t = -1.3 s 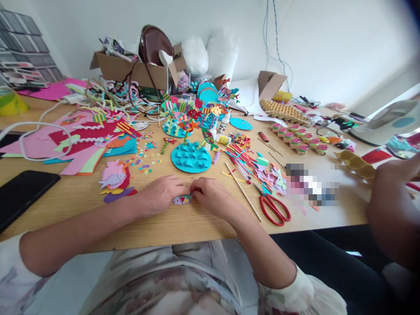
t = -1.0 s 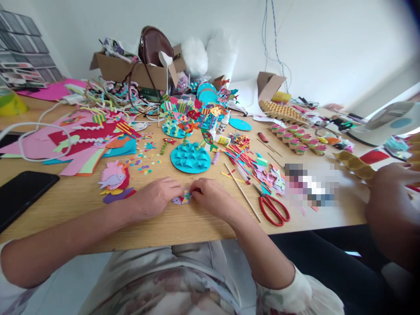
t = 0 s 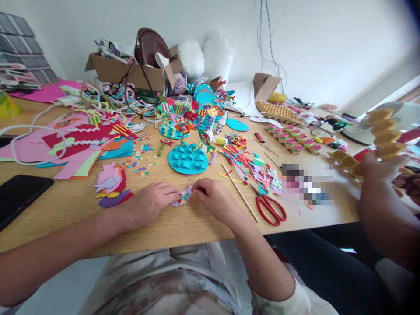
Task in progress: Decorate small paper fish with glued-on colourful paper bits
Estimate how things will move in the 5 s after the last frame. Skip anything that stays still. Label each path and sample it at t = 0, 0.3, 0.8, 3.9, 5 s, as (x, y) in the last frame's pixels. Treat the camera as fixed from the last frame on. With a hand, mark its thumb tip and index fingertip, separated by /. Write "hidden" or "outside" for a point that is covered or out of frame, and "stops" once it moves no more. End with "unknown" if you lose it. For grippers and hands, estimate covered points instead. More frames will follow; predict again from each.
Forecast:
left hand: (171, 199)/(179, 204) (163, 198)/(178, 200) (164, 162)/(163, 166) (140, 152)/(143, 154) (143, 142)/(144, 145)
right hand: (196, 192)/(189, 194) (209, 198)/(204, 201) (212, 214)/(208, 218) (213, 212)/(209, 217) unknown

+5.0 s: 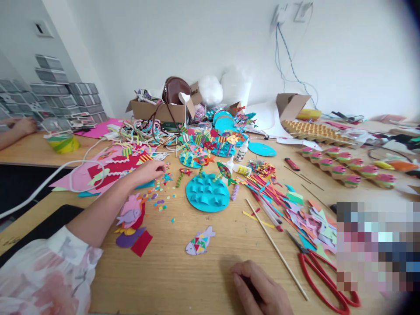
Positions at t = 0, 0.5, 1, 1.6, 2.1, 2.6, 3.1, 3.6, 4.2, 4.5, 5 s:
tiny red paper bit: hidden hidden hidden hidden (192, 196) (199, 203) (197, 204) (196, 207) (200, 209) (200, 210) (205, 214)
left hand: (163, 173)/(164, 175) (162, 178)/(164, 181) (163, 183)/(163, 184) (164, 178)/(163, 182) (194, 197)/(192, 197) (200, 206)/(198, 208) (195, 207)/(195, 207) (194, 205)/(193, 210) (198, 209)/(196, 214) (198, 209)/(196, 214) (191, 211)/(193, 216)

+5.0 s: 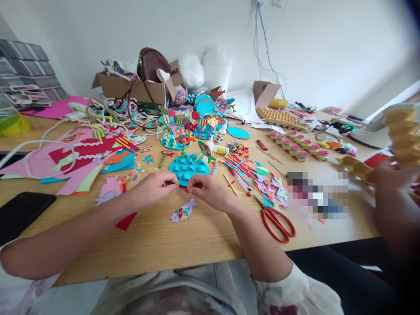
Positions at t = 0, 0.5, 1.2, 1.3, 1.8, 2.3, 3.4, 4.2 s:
tiny red paper bit: (188, 188) (188, 192) (189, 198) (189, 192) (186, 189) hidden (184, 191) (189, 203)
left hand: (174, 186)/(176, 191) (177, 202)/(180, 205) (180, 202)/(183, 205) (180, 198)/(183, 202) (181, 191)/(182, 197) (181, 189)/(175, 194) (181, 189)/(181, 194) (180, 202)/(183, 204)
right hand: (192, 191)/(189, 194) (193, 201)/(190, 205) (193, 197)/(192, 202) (192, 193)/(191, 197) (186, 190)/(190, 193) (181, 193)/(184, 198) (186, 195)/(186, 198) (196, 204)/(192, 208)

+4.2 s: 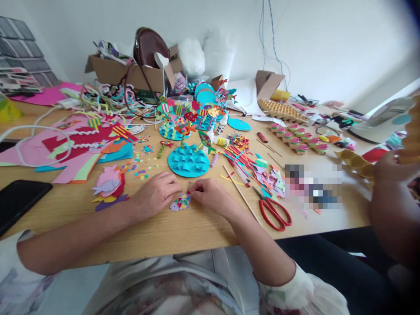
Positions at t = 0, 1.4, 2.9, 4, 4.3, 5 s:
left hand: (180, 191)/(182, 194) (181, 190)/(186, 193) (183, 194)/(190, 196) stops

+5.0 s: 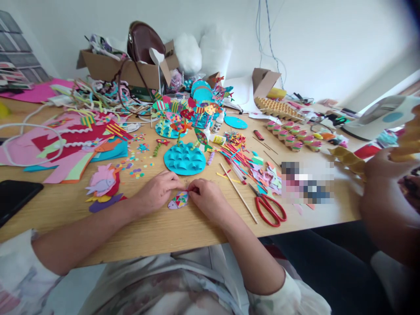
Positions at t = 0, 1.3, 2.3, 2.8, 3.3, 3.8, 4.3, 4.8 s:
lilac paper fish with colourful triangles: (179, 200) (184, 201) (177, 188) stops
long wooden skewer: (238, 193) (238, 193) (238, 187) (251, 205) (225, 188) (217, 175) stops
left hand: (174, 186)/(187, 191) (174, 191)/(183, 195) (168, 179)/(175, 182) (167, 177)/(172, 180) (169, 190)/(174, 188) (169, 189)/(179, 184) stops
right hand: (193, 192)/(186, 192) (195, 191)/(189, 190) (243, 188)/(240, 192) (238, 196)/(238, 193) (204, 183)/(198, 187) (198, 175)/(194, 183) stops

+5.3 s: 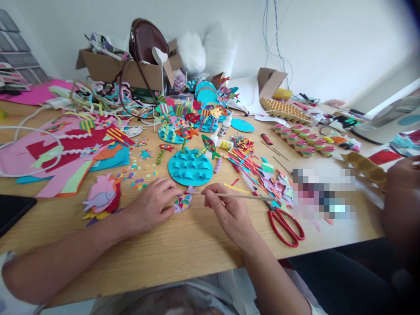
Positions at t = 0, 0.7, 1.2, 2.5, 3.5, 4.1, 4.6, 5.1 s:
long wooden skewer: (233, 196) (235, 196) (237, 195) (239, 195) (250, 219) (251, 200) (237, 209) (220, 205)
left hand: (174, 204)/(185, 195) (174, 204)/(186, 196) (174, 204)/(185, 196) (174, 204)/(185, 196) (175, 201)/(186, 195) (179, 198)/(186, 198) (185, 208)/(197, 205) (184, 207)/(202, 208)
right hand: (208, 192)/(204, 201) (210, 192)/(204, 200) (211, 191)/(206, 201) (215, 190)/(209, 200) (224, 198)/(215, 196) (252, 202)/(242, 187) (213, 207)/(216, 211) (198, 203)/(202, 207)

